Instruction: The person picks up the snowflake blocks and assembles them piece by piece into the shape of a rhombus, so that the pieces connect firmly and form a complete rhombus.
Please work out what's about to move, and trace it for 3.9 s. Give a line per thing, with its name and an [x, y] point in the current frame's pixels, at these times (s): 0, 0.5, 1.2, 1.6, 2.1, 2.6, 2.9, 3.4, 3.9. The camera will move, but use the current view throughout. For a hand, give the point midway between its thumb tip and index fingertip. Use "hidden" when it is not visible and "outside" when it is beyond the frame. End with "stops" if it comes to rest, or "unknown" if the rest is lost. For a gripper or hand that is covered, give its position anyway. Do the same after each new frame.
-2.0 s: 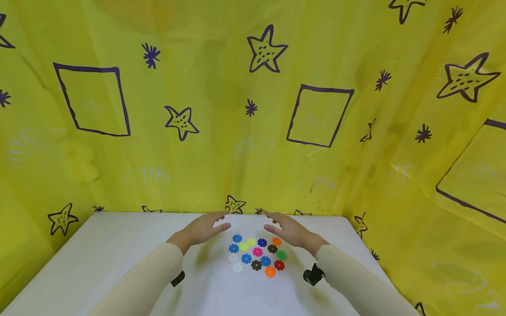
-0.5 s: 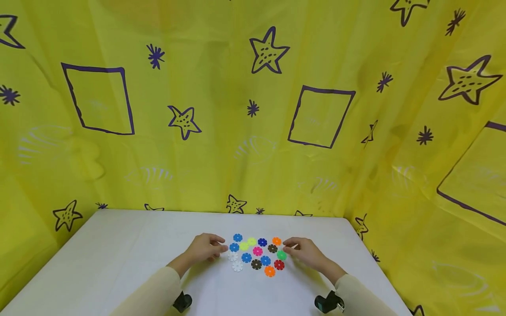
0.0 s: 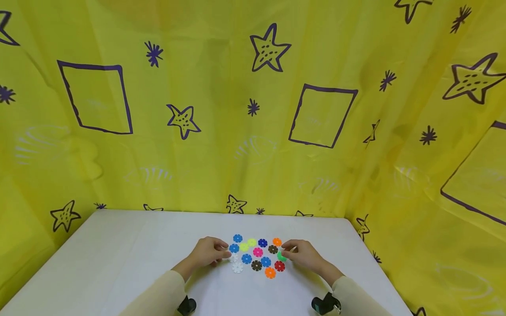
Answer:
white snowflake block: [234, 258] [234, 258] [234, 257] [233, 257] [231, 256] [230, 255] [227, 254] [224, 256] [226, 268]
green snowflake block: [281, 256] [281, 255] [282, 255] [282, 255] [284, 254] [285, 256] [286, 257] [287, 261] [283, 268]
left hand: [233, 253] [234, 256] [236, 259] [235, 259] [233, 258] [232, 255] [229, 254] [226, 258] [228, 267]
right hand: [285, 254] [284, 256] [284, 257] [285, 257] [287, 255] [289, 255] [290, 257] [291, 260] [287, 267]

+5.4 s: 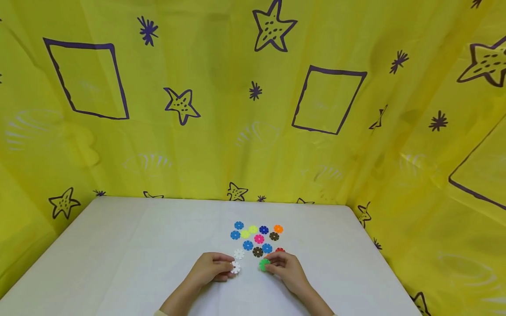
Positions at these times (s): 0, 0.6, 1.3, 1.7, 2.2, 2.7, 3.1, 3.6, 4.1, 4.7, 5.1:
green snowflake block: [265, 265] [254, 266] [251, 265] [251, 265] [249, 266] [249, 269] stops
left hand: [237, 266] [241, 265] [244, 264] [244, 265] [245, 267] stops
right hand: [268, 264] [257, 266] [254, 266] [254, 267] [253, 269] [252, 271] [254, 272] [252, 271] [253, 272] [258, 269] [278, 253]

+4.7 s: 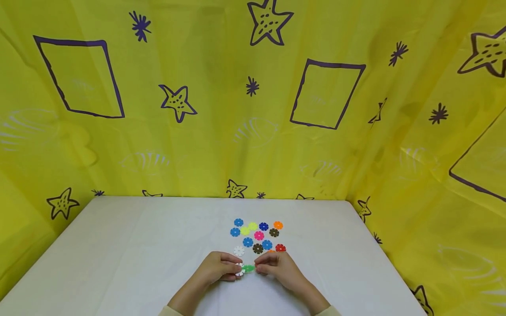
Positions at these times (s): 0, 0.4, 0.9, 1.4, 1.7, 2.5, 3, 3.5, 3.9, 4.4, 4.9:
red snowflake block: [281, 248] [281, 248] [281, 248] [280, 248] [280, 248] [280, 247] [281, 248] [282, 250] [282, 254] [278, 258] [270, 263]
right hand: [258, 266] [277, 250] [285, 246] [283, 249] [284, 250] [283, 252] [285, 248] [285, 250] [285, 252] [281, 256] [273, 261]

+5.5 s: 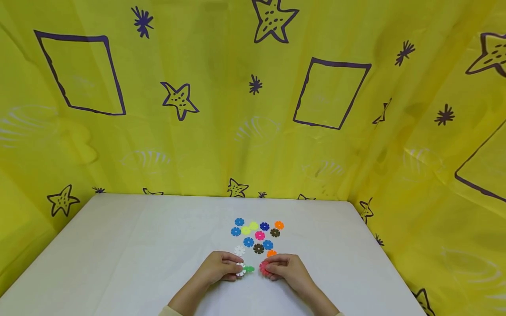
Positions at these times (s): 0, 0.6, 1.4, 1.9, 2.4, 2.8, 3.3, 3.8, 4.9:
white snowflake block: [240, 269] [241, 270] [242, 271] [242, 273] [244, 280] [242, 284] [240, 288] [236, 295] [236, 296]
green snowflake block: [249, 269] [249, 269] [250, 272] [249, 273] [251, 275] [250, 277] [247, 281] [243, 287] [243, 287]
red snowflake block: [265, 268] [261, 269] [259, 273] [258, 275] [259, 273] [257, 274] [255, 277] [252, 282] [250, 281]
left hand: [247, 268] [247, 268] [248, 270] [249, 272] [251, 276] stops
right hand: [268, 266] [265, 268] [261, 270] [259, 272] [261, 268] [260, 269] [257, 271] unknown

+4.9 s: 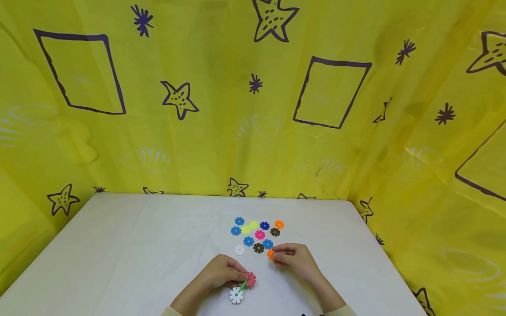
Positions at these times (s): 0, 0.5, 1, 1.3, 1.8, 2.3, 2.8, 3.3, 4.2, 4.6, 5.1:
orange snowflake block: [270, 255] [272, 254] [272, 253] [273, 254] [268, 259] [260, 267] [258, 270] [255, 272] stops
right hand: [275, 254] [277, 253] [275, 256] [276, 257] [272, 257] [264, 265] [262, 268] [259, 270] stops

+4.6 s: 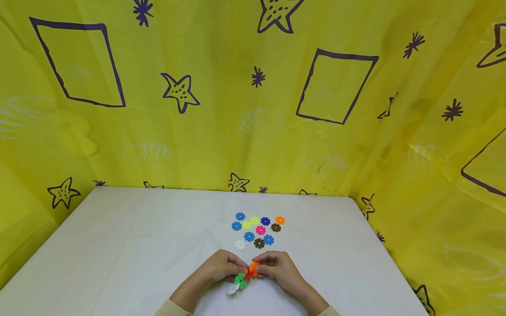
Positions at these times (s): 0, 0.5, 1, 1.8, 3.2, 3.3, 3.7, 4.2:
white snowflake block: [232, 289] [234, 290] [235, 293] [235, 296] [241, 300] stops
right hand: [257, 266] [257, 267] [256, 268] [256, 265] [273, 236] stops

